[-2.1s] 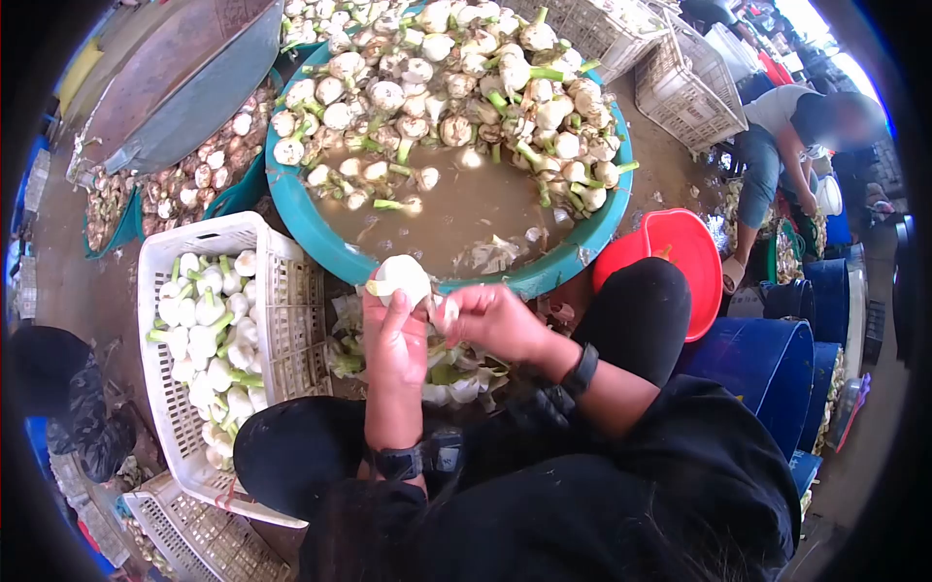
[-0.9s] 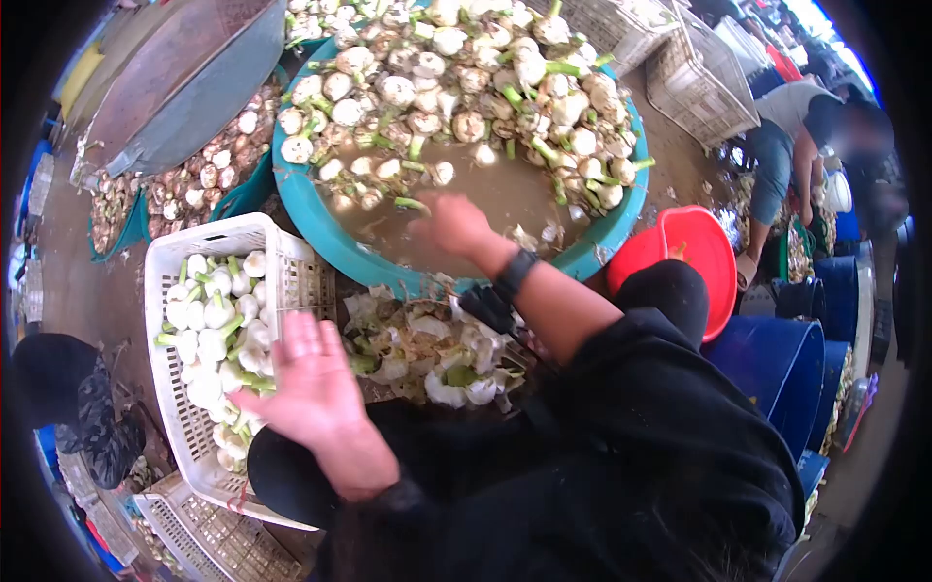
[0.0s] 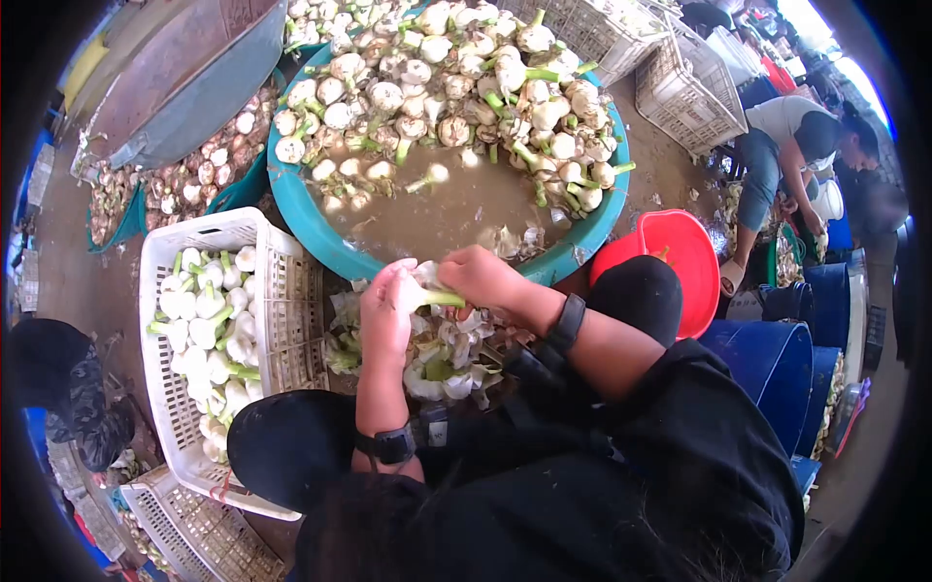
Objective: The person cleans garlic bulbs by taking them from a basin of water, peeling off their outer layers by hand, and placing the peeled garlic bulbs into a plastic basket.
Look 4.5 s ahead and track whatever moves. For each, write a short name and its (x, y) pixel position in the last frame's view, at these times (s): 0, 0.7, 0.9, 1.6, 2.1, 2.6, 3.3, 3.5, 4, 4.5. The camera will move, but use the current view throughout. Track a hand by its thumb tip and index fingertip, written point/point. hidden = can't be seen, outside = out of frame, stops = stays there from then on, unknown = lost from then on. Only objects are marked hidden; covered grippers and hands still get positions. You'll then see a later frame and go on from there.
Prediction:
small garlic bulb with green stem: (411, 294) (461, 285) (408, 266) (687, 239) hidden hidden hidden hidden hidden hidden
garlic bulb with green stem: (437, 175) (437, 175) (437, 175) (419, 236) (405, 291) (405, 295) (392, 270) (372, 299) hidden hidden
garlic bulb with long green stem: hidden hidden hidden hidden hidden (393, 243) (393, 243) (393, 243) (393, 243) (408, 255)
left hand: (401, 263)/(414, 263) (419, 280)/(416, 264) (358, 255)/(373, 264) (379, 248)/(379, 243) (395, 252)/(396, 249) (408, 257)/(418, 257) (338, 267)/(359, 269) (315, 281)/(342, 283) (227, 344)/(248, 316) (347, 258)/(375, 260)
right hand: (438, 278)/(442, 288) (488, 311)/(481, 310) (497, 355)/(497, 345) (428, 189)/(429, 176) (437, 292)/(439, 286) (440, 279)/(440, 279) (551, 251)/(536, 248) (582, 231)/(563, 224) (396, 242)/(403, 234) (379, 249)/(369, 221)

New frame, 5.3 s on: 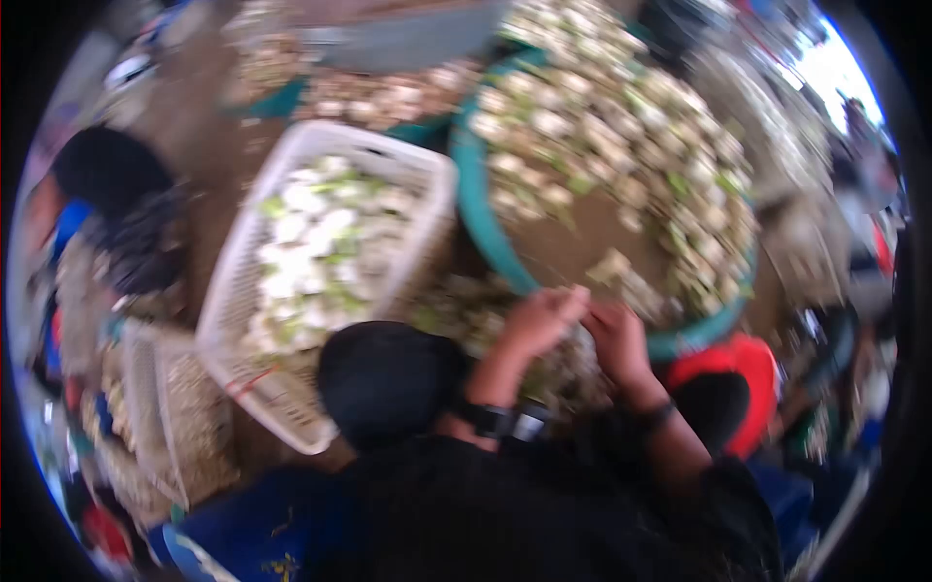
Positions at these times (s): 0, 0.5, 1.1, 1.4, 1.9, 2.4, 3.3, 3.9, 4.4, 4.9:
garlic bulb with long green stem: (582, 303) (585, 295) (556, 292) (521, 289) (560, 301) (632, 310) (226, 430) (606, 240) (801, 418) hidden
small garlic bulb with pale stem: (615, 263) (615, 263) (615, 263) (615, 263) (615, 263) (615, 263) (600, 269) (609, 282) (621, 301) (648, 292)
left hand: (580, 293)/(569, 297) (578, 295)/(583, 279) (549, 266)/(554, 277) (528, 274)/(545, 281) (550, 274)/(549, 275) (627, 321)/(615, 276) (207, 417)/(217, 406) (638, 222)/(632, 237) (823, 458)/(816, 449) (691, 335)/(708, 289)
right hand: (585, 316)/(584, 311) (611, 298)/(599, 294) (594, 326)/(604, 296) (584, 351)/(584, 332) (625, 288)/(596, 295) (657, 271)/(640, 263) (600, 274)/(589, 284) (602, 289)/(588, 293) (618, 305)/(607, 311) (634, 307)/(623, 313)

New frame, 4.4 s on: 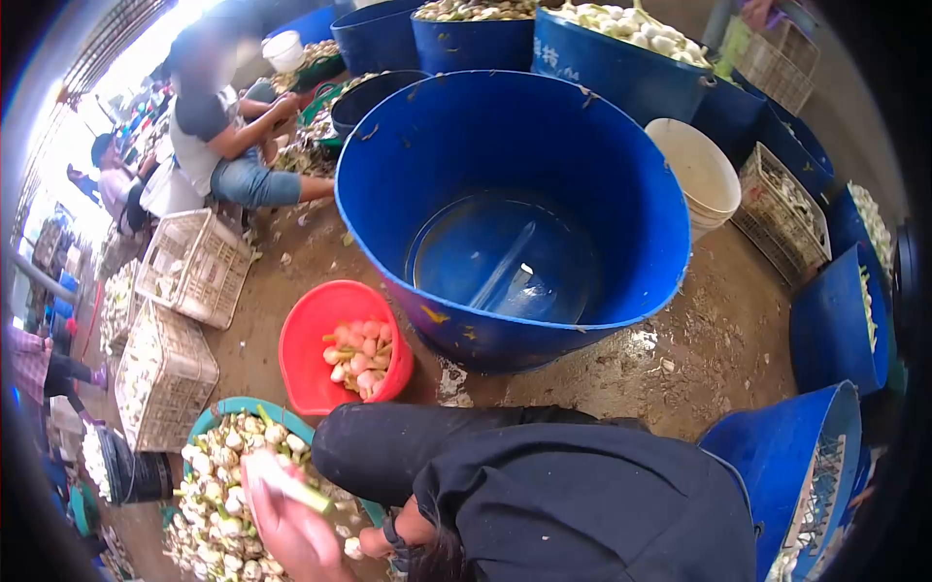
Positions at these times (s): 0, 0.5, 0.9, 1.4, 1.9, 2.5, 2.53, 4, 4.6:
small garlic bulb with pale stem: (354, 547) (334, 580) outside outside outside outside outside hidden hidden
left hand: (251, 486)/(257, 453) (329, 580)/(296, 574) outside outside outside outside outside outside outside
right hand: (358, 540)/(368, 542) (349, 575)/(359, 574) outside outside outside outside outside outside outside

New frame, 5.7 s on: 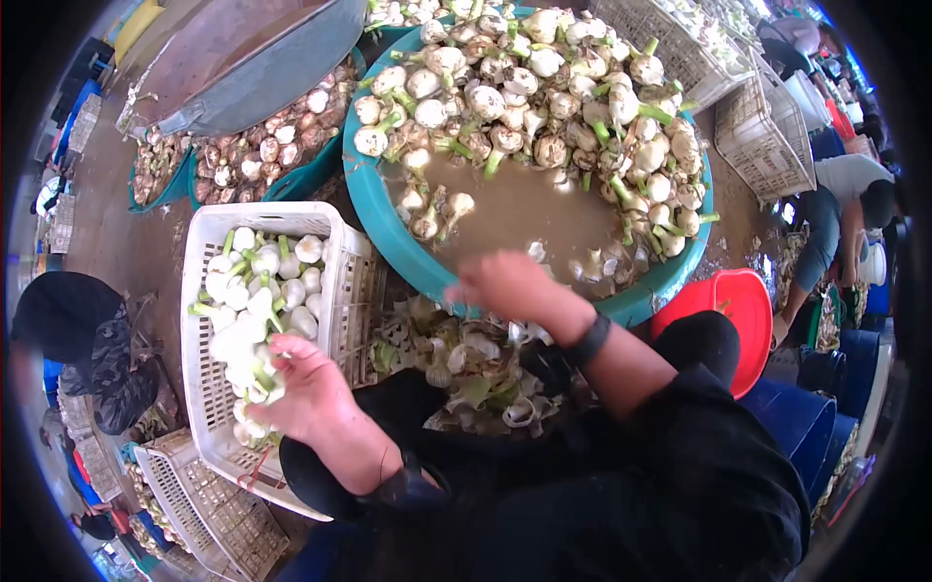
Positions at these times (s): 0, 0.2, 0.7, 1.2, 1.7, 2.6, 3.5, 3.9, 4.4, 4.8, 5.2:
round garlic bulb with short stem: (460, 205) (451, 201) (455, 306) (501, 318) (464, 302) (559, 322) hidden hidden hidden hidden hidden
garlic bulb with long stem: (425, 226) (425, 226) (425, 226) (425, 226) (425, 226) (425, 226) (464, 312) (483, 316) (507, 314) (446, 294) (479, 326)
left hand: (253, 374)/(278, 335) (332, 297)/(350, 292) (442, 265)/(454, 277) (499, 321)/(493, 290) (435, 298)/(449, 290) (396, 308)/(432, 284) (455, 279)/(467, 289) (487, 296)/(483, 278) (512, 340)/(533, 313) (429, 299)/(428, 292) (477, 311)/(466, 303)
right hand: (458, 297)/(475, 283) (454, 217)/(459, 208) (496, 312)/(493, 306) (513, 306)/(513, 302) (575, 334)/(559, 333) (599, 256)/(533, 278) (482, 331)/(493, 330) (504, 327)/(507, 331) (520, 314)/(513, 312) (529, 374)/(514, 362) (509, 322)/(501, 312)

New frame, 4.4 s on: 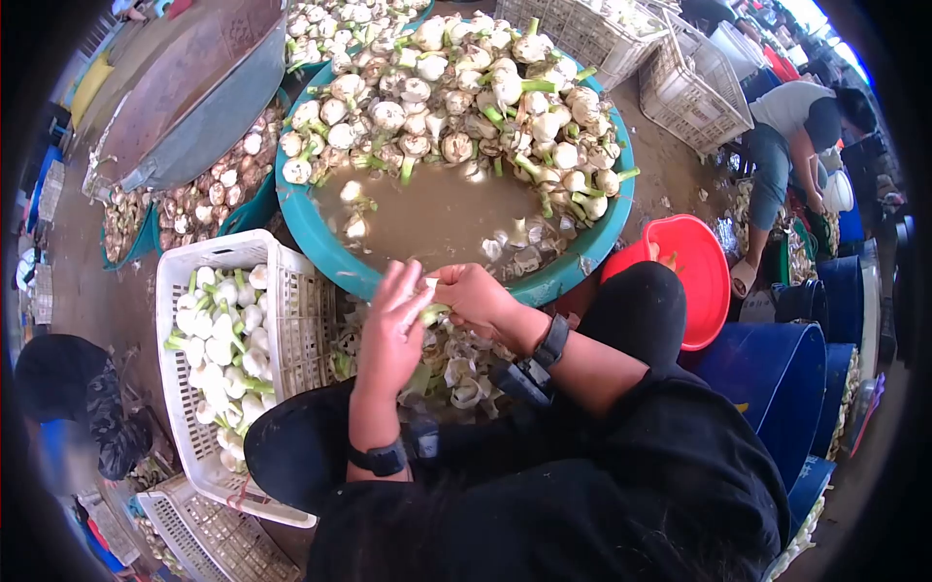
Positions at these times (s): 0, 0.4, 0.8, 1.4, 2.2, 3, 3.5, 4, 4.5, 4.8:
garlic bulb with long stem: (422, 295) (364, 286) (391, 307) (374, 306) (362, 301) (402, 304) hidden hidden hidden hidden
plump white garlic bulb: (355, 227) (355, 227) (355, 227) (355, 227) (355, 227) (355, 227) (370, 257) (388, 291) (400, 291) (404, 290)
left hand: (420, 314)/(430, 284) (338, 287)/(338, 282) (375, 288)/(365, 283) (344, 284)/(346, 293) (335, 287)/(336, 314) (319, 299)/(344, 290) (328, 278)/(338, 277) (371, 270)/(375, 269) (386, 279)/(388, 259) (418, 289)/(409, 272)
right hand: (424, 289)/(420, 289) (435, 340)/(419, 331) (400, 291)/(392, 284) (417, 341)/(416, 336) (391, 310)/(400, 308) (411, 261)/(389, 282) (354, 241)/(367, 231) (403, 297)/(408, 292) (424, 285)/(418, 296) (432, 277)/(435, 283)

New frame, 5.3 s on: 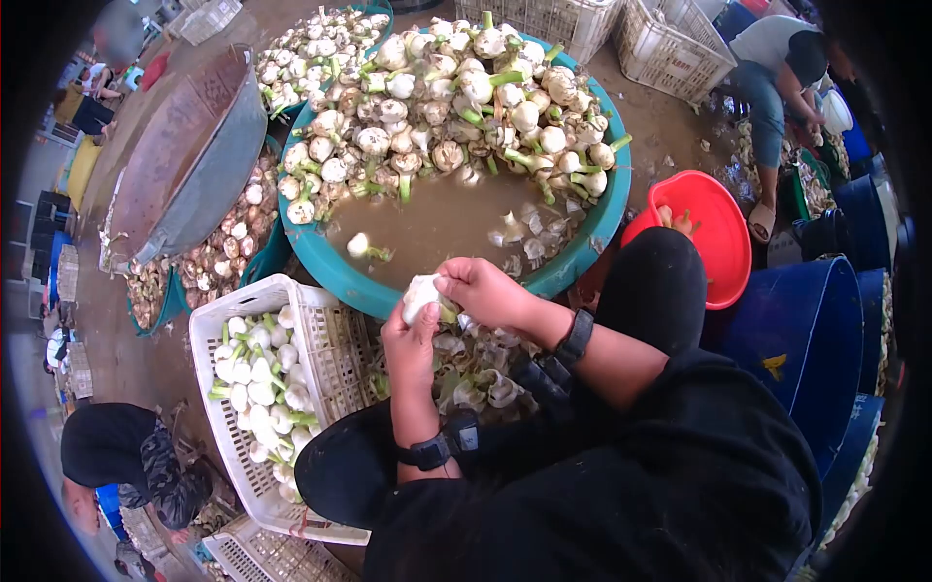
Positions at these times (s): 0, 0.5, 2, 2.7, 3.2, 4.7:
plump white garlic bulb: (422, 297) (438, 309) (395, 323) (371, 332) hidden hidden
white garlic bulb with green stem: (358, 244) (358, 244) (358, 244) (358, 244) (358, 244) (440, 291)
left hand: (431, 298)/(427, 288) (441, 303)/(439, 285) (366, 314)/(387, 297) (313, 349)/(340, 320) (303, 336)/(307, 330) (434, 304)/(423, 286)
right hand: (438, 276)/(436, 288) (473, 234)/(450, 240) (451, 335)/(452, 336) (384, 362)/(402, 370) (362, 258)/(359, 258) (477, 297)/(467, 300)

